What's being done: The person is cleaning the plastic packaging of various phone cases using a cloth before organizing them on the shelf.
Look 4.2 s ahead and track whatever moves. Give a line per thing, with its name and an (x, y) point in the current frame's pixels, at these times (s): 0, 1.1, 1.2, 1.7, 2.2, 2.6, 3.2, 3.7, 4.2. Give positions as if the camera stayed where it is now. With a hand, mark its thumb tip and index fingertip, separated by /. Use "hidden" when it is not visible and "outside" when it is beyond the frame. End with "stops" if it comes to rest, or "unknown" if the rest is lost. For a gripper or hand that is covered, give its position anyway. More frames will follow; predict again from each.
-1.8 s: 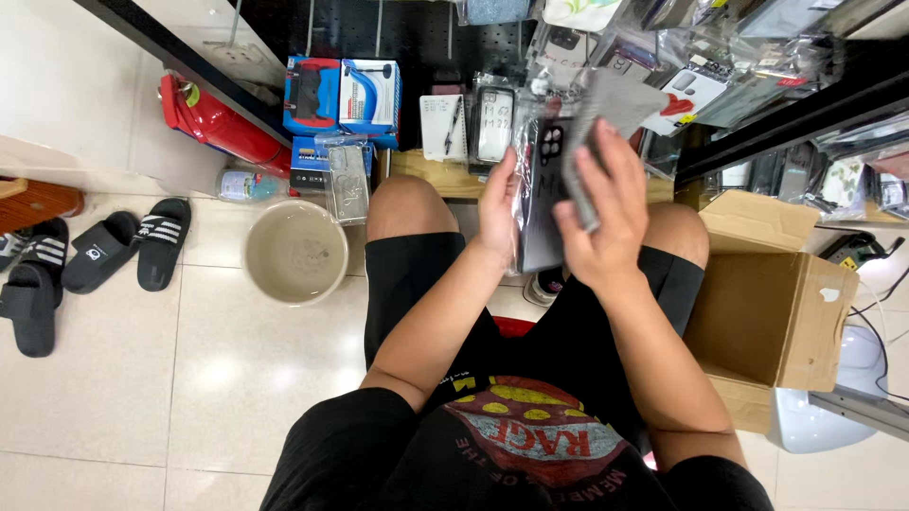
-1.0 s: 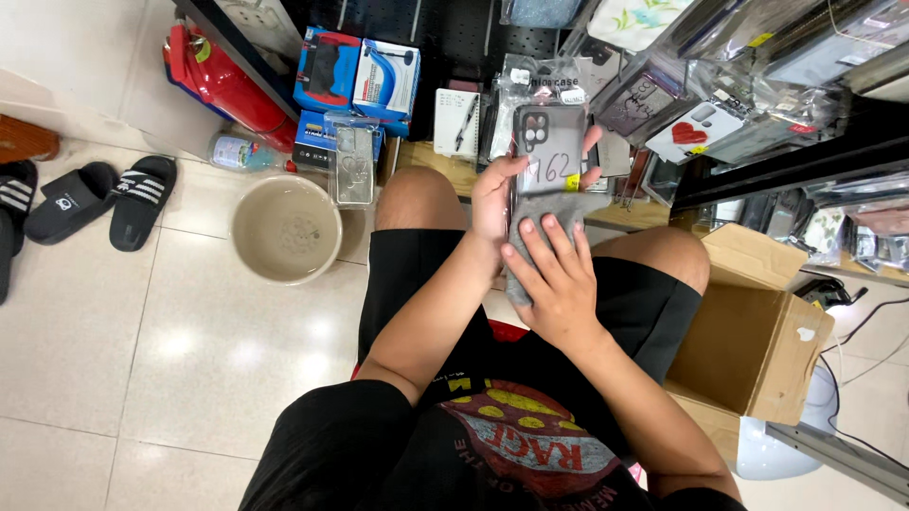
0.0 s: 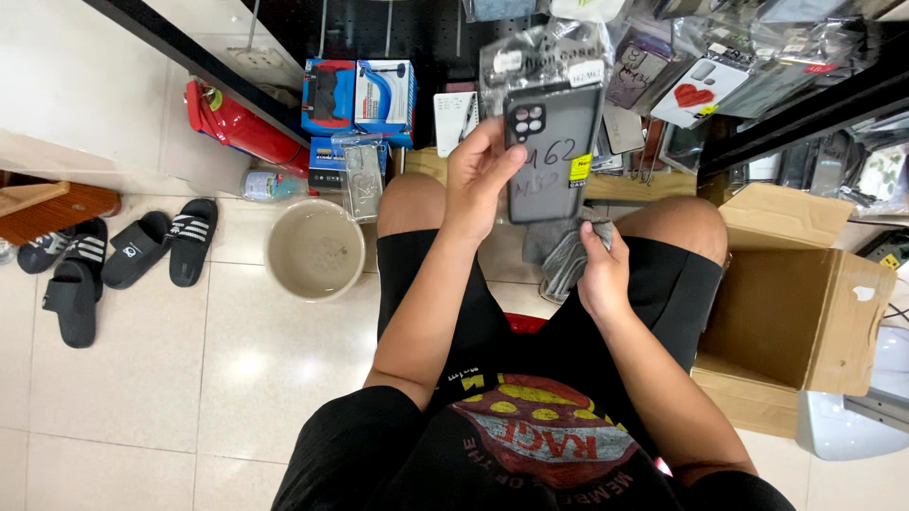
gray cleaning cloth: (568, 253) (560, 241) (558, 242) (578, 199) (547, 175) (562, 174) (643, 138) (641, 133) (629, 128)
packaged dark phone case marked M62 M32: (550, 150) (358, 182) (359, 181) (352, 186) stops
left hand: (527, 143)/(527, 124) (342, 170)/(332, 165) (345, 170)/(322, 162) (466, 166)/(456, 111) (526, 157)/(514, 160) (536, 134)/(531, 141) (491, 154)/(476, 162) (486, 147)/(479, 163) (479, 157)/(478, 161)
right hand: (586, 222)/(584, 217) (588, 222)/(581, 218) (588, 222)/(581, 219) (609, 186)/(597, 152) (588, 180)/(583, 170) (607, 188)/(606, 184) (675, 113)/(678, 118) (682, 109)/(670, 121) (666, 97)/(658, 115)

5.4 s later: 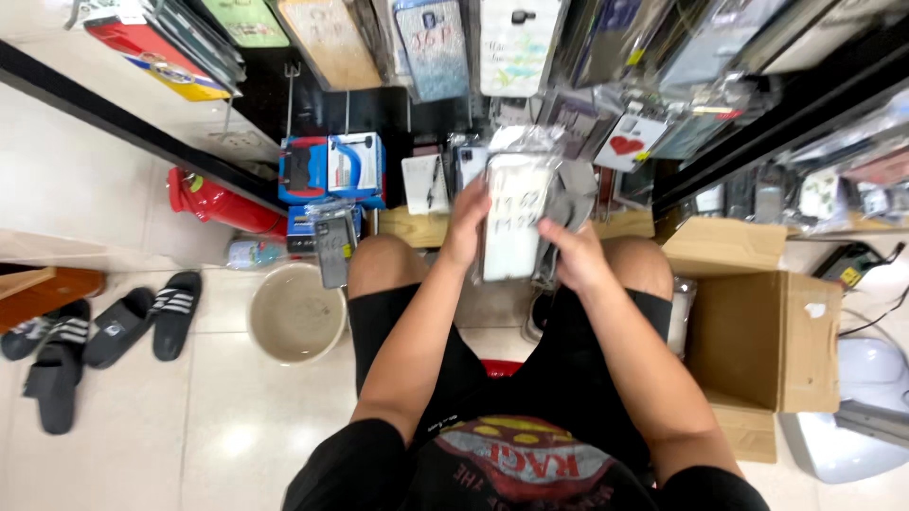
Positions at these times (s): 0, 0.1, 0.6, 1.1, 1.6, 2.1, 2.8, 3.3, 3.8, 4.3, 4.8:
gray cleaning cloth: (571, 199) (561, 219) (544, 231) (569, 203) (570, 194) (526, 199) (484, 291) (515, 190) (526, 200) (545, 187) (510, 253)
packaged clear phone case marked M62 M22: (514, 213) (503, 219) (431, 201) (449, 188) (497, 212) (490, 232) (448, 191) (483, 248) (496, 240) (485, 227) (449, 214)
left hand: (499, 195)/(513, 168) (489, 202)/(509, 175) (408, 185)/(461, 150) (471, 191)/(459, 144) (518, 213)/(517, 172) (499, 226)/(536, 190) (439, 195)/(469, 146) (482, 237)/(502, 191) (514, 255)/(516, 246) (480, 212)/(482, 192) (446, 189)/(449, 173)
right hand: (532, 218)/(543, 194) (528, 222)/(535, 196) (550, 203)/(549, 197) (586, 188)/(592, 192) (581, 206)/(584, 196) (509, 252)/(521, 187) (470, 328)/(469, 293) (509, 231)/(492, 194) (495, 268)/(509, 201) (543, 211)/(550, 170) (519, 276)/(501, 240)

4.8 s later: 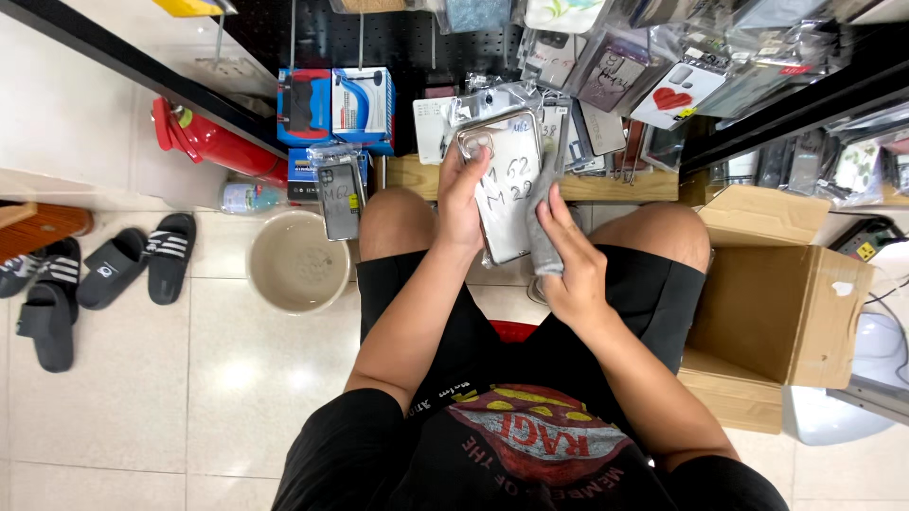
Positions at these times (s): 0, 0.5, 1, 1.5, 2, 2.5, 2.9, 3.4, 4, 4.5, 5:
gray cleaning cloth: (545, 220) (556, 262) (626, 167) (534, 197) (512, 244) (614, 160) (525, 201) (519, 239) (521, 219) (572, 248) (567, 240)
packaged clear phone case marked M62 M22: (506, 182) (528, 162) (538, 192) (517, 188) (507, 157) (530, 184) (526, 155) (517, 155) (526, 151) (493, 158) (514, 156)
left hand: (484, 145)/(486, 126) (487, 163)/(502, 112) (551, 205)/(553, 129) (482, 192)/(530, 140) (492, 177)/(498, 125) (497, 171)/(525, 125) (466, 162)/(524, 148) (479, 156)/(525, 129) (481, 169)/(518, 166) (487, 175)/(487, 117) (516, 185)/(498, 139)
right hand: (552, 245)/(539, 206) (569, 246)/(562, 224) (625, 189)/(637, 156) (542, 232)/(520, 189) (511, 276)/(487, 251) (607, 210)/(591, 138) (485, 258)/(481, 205) (506, 279)/(485, 248) (483, 269)/(480, 213) (589, 225)/(583, 203) (565, 200)/(562, 189)

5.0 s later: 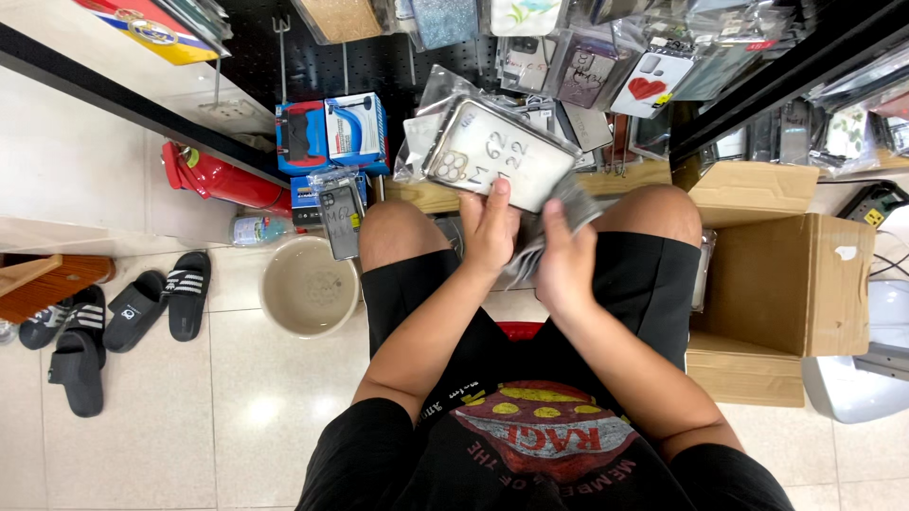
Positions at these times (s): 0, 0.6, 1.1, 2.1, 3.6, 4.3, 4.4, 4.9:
gray cleaning cloth: (557, 227) (581, 230) (510, 230) (560, 120) (542, 176) (546, 155) (550, 144) (577, 196)
packaged clear phone case marked M62 M22: (497, 153) (513, 146) (496, 162) (533, 196) (525, 205) (529, 225) (530, 216) (513, 183)
left hand: (502, 180)/(481, 139) (501, 169)/(496, 137) (447, 160)/(517, 130) (502, 185)/(527, 151) (542, 209)/(553, 191) (500, 184)/(521, 179) (518, 190)/(538, 172) (492, 143)/(473, 120)
right hand: (550, 188)/(548, 179) (569, 196)/(575, 187) (493, 273)/(490, 232) (564, 122)/(552, 81) (511, 196)/(495, 170) (531, 182)/(502, 146) (557, 159)/(534, 115) (582, 154)/(578, 150)

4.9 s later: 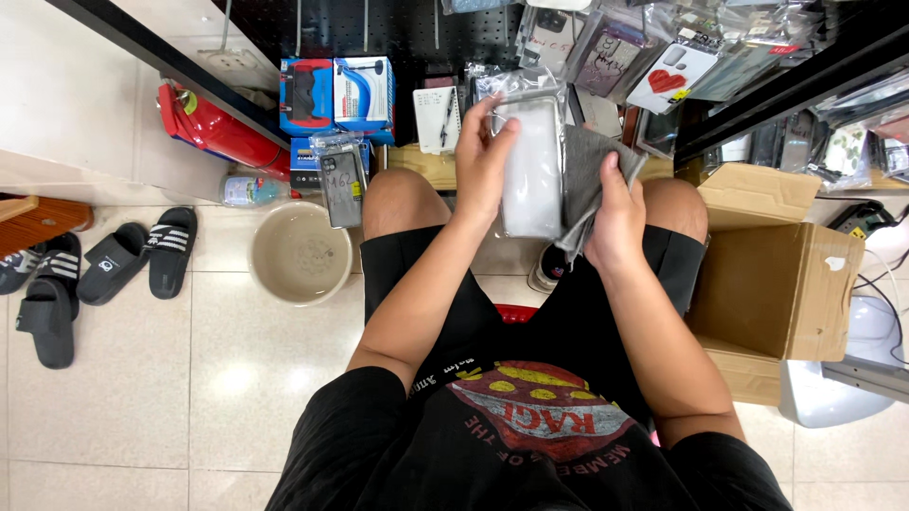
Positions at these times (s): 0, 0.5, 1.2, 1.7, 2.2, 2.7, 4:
gray cleaning cloth: (594, 182) (570, 139) (534, 235) (527, 228) (520, 228) (525, 231) (510, 226)
packaged clear phone case marked M62 M22: (530, 163) (532, 180) (489, 121) (498, 134) (424, 143) (292, 147) (334, 162)
left hand: (514, 118)/(495, 94) (513, 133)/(559, 125) (461, 106)/(503, 49) (463, 98)/(514, 71) (377, 125)/(438, 93) (263, 137)/(261, 133) (357, 185)/(316, 157)
right hand: (606, 138)/(598, 135) (535, 173)/(535, 129) (546, 213)/(543, 215) (531, 217)/(532, 216) (534, 216)/(536, 217) (537, 220)/(536, 216) (515, 221)/(513, 217)

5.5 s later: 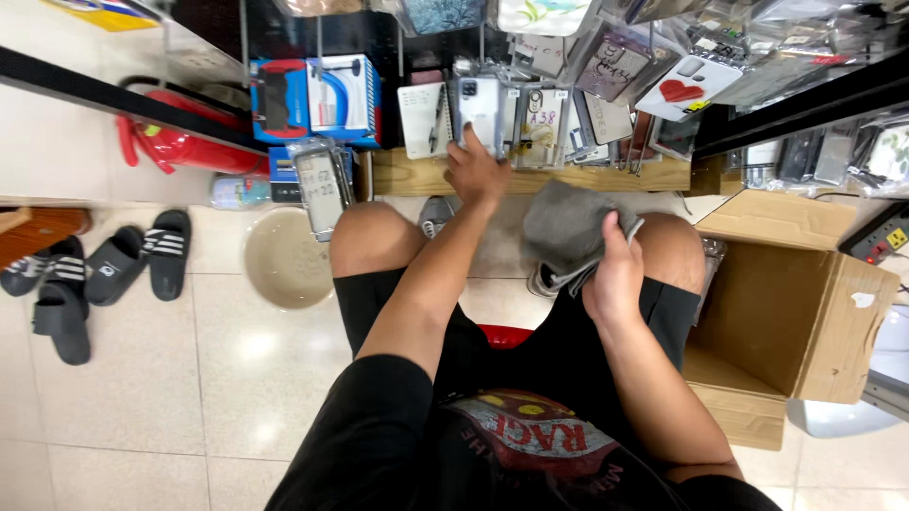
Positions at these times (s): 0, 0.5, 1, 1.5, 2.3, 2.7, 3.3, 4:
gray cleaning cloth: (572, 231) (589, 243) (595, 295) (586, 245) (496, 312) (477, 346) (551, 297) (609, 279)
packaged blue-edged clear phone case: (479, 114) (548, 207) (551, 253) (473, 276) (501, 260) (440, 275) (430, 288) (488, 356)
left hand: (502, 161)/(468, 128) (556, 283)/(520, 232) (547, 254)/(523, 213) (459, 278)/(479, 205) (434, 292)/(500, 266) (435, 302)/(420, 217) (418, 303)/(398, 209) (473, 371)/(491, 273)
right hand: (615, 213)/(602, 208) (599, 217)/(591, 208) (569, 263)/(568, 262) (627, 247)/(616, 222) (454, 366)/(452, 306) (449, 399)/(437, 350) (579, 276)/(575, 263) (644, 285)/(645, 269)

